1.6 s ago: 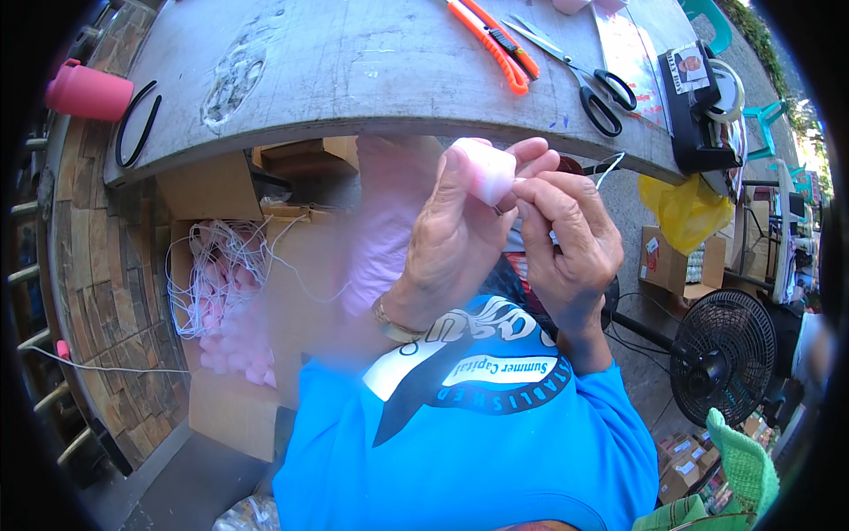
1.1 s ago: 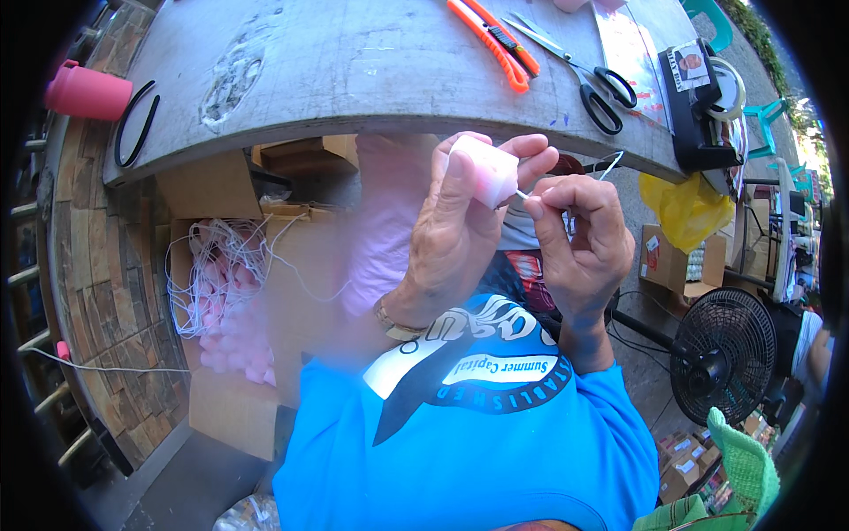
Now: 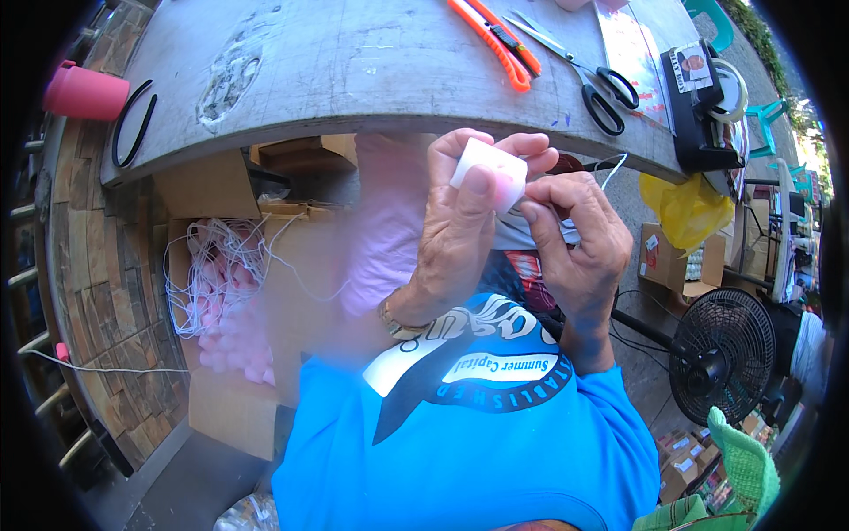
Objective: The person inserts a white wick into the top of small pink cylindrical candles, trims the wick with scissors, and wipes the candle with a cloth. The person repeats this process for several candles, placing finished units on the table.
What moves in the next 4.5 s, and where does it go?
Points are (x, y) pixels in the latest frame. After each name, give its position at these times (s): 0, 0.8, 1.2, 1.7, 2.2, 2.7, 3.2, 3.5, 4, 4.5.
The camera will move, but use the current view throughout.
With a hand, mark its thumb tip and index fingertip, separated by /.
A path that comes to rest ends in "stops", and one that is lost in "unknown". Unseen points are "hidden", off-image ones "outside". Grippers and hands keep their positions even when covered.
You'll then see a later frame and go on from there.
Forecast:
white string wick: (610, 173) (531, 193) (530, 192) (600, 169) (598, 161) (597, 166) (582, 165) stops
left hand: (465, 167)/(495, 129) (473, 169)/(490, 130) (466, 160)/(485, 124) (485, 184)/(495, 131) (499, 194)/(503, 139) (484, 189)/(495, 133) (491, 198)/(497, 134) (495, 201)/(495, 135) (501, 201)/(499, 137) (523, 202)/(500, 142)
right hand: (525, 203)/(534, 193) (532, 204)/(540, 184) (532, 204)/(542, 189) (528, 204)/(532, 190) (544, 205)/(559, 187) (534, 207)/(541, 198) (534, 205)/(536, 201) (537, 205)/(541, 204) (533, 204)/(537, 205) (543, 203)/(541, 189)

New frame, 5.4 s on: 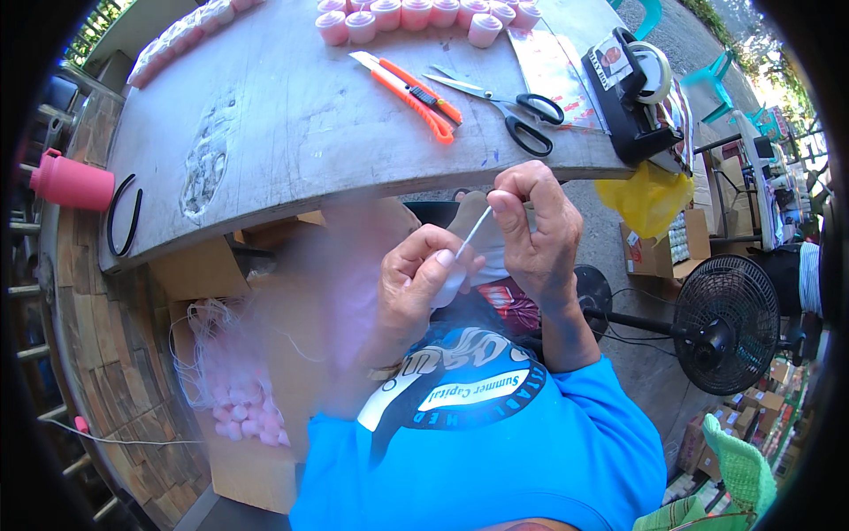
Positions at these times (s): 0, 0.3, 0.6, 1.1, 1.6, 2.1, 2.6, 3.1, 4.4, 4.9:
small pink cylindrical candle: (448, 276) (425, 258) hidden hidden hidden (416, 247) (426, 253) (415, 261) (414, 265) (430, 298)
white string wick: (474, 231) (464, 230) (461, 233) (457, 237) (453, 241) (449, 231) (465, 232) (469, 246) (475, 229) (495, 206)
left hand: (442, 253)/(462, 255) (455, 245)/(460, 229) (459, 245)/(456, 235) (439, 238)/(438, 236) (446, 240)/(440, 231) (442, 236)/(440, 232) (455, 235)/(462, 232) (450, 253)/(451, 250) (402, 248)/(434, 217) (373, 311)/(479, 270)
right hand: (485, 198)/(500, 196) (461, 238)/(476, 238) (466, 235)/(475, 226) (456, 246)/(466, 236) (462, 239)/(472, 237) (460, 229)/(466, 216) (472, 232)/(478, 231) (491, 243)/(506, 242) (526, 221)/(506, 219) (524, 212)/(499, 212)

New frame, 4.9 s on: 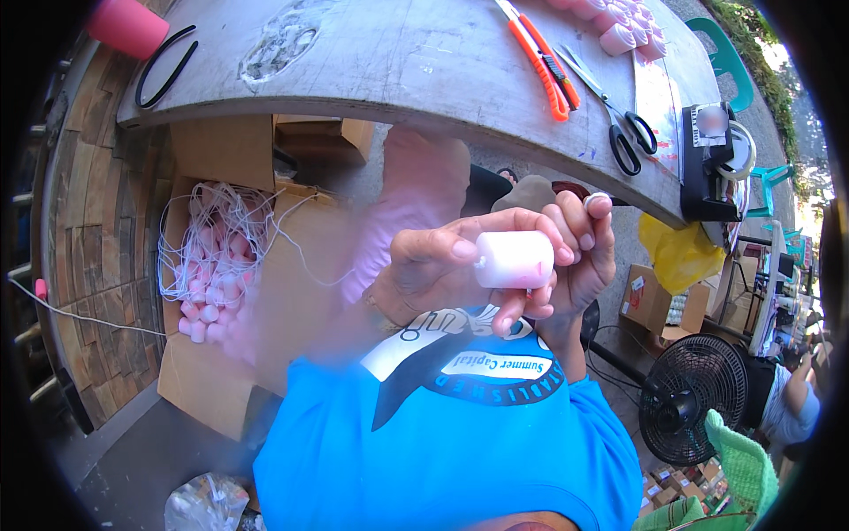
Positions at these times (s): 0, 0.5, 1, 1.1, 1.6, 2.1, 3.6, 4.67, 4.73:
small pink cylindrical candle: (513, 259) (510, 274) (507, 305) (506, 308) (497, 325) (494, 254) (529, 215) (533, 196) (534, 206)
white string wick: (594, 198) (598, 209) (579, 235) (577, 239) (564, 264) (560, 218) hidden hidden hidden
black-handled scissors: (612, 110) (612, 110) (612, 110) (612, 110) (612, 110) (612, 110) (648, 220) (732, 366) (644, 263)
left hand: (456, 250)/(562, 250) (478, 263)/(552, 261) (495, 304)/(542, 302) (495, 311)/(542, 304) (481, 320)/(529, 326) (469, 233)/(518, 244) (534, 201)/(528, 184) (548, 183)/(538, 177) (547, 186)/(536, 178)
right hand: (614, 215)/(601, 205) (611, 229)/(590, 220) (594, 250)/(557, 250) (590, 255)/(552, 257) (578, 281)/(542, 282) (575, 236)/(544, 243) (657, 228)/(671, 200) (713, 316)/(709, 274) (679, 268)/(686, 245)

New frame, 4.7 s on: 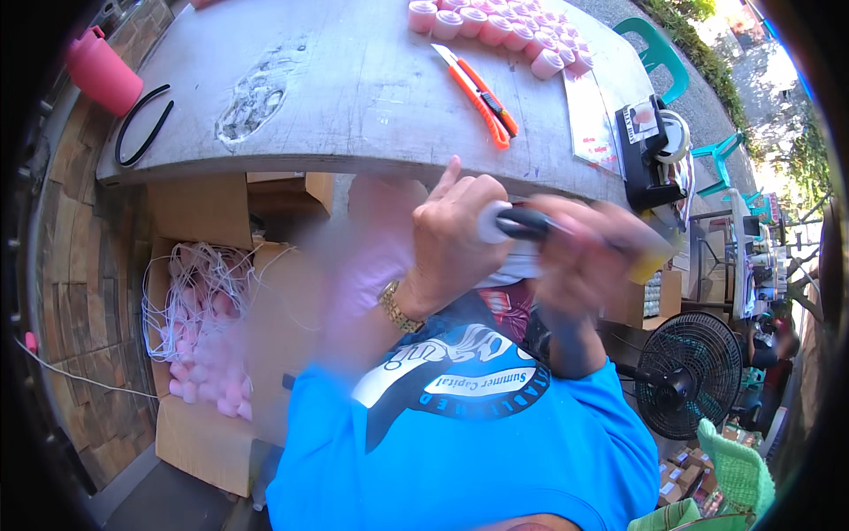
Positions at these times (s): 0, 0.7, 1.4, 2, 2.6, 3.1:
small pink cylindrical candle: (492, 222) (400, 240) (423, 224) (419, 219) (419, 224) (379, 136)
white string wick: hidden hidden (455, 194) (454, 195) (453, 201) (394, 100)
black-handled scissors: (584, 236) (467, 294) (497, 285) (496, 278) (496, 279) (563, 159)
left hand: (501, 202)/(490, 197) (404, 243)/(400, 222) (421, 190)/(471, 177) (412, 184)/(482, 171) (411, 189)/(480, 176) (377, 109)/(393, 66)
right hand: (616, 234)/(623, 218) (459, 319)/(432, 298) (504, 327)/(481, 282) (504, 322)/(479, 274) (505, 320)/(476, 277) (568, 214)/(575, 164)

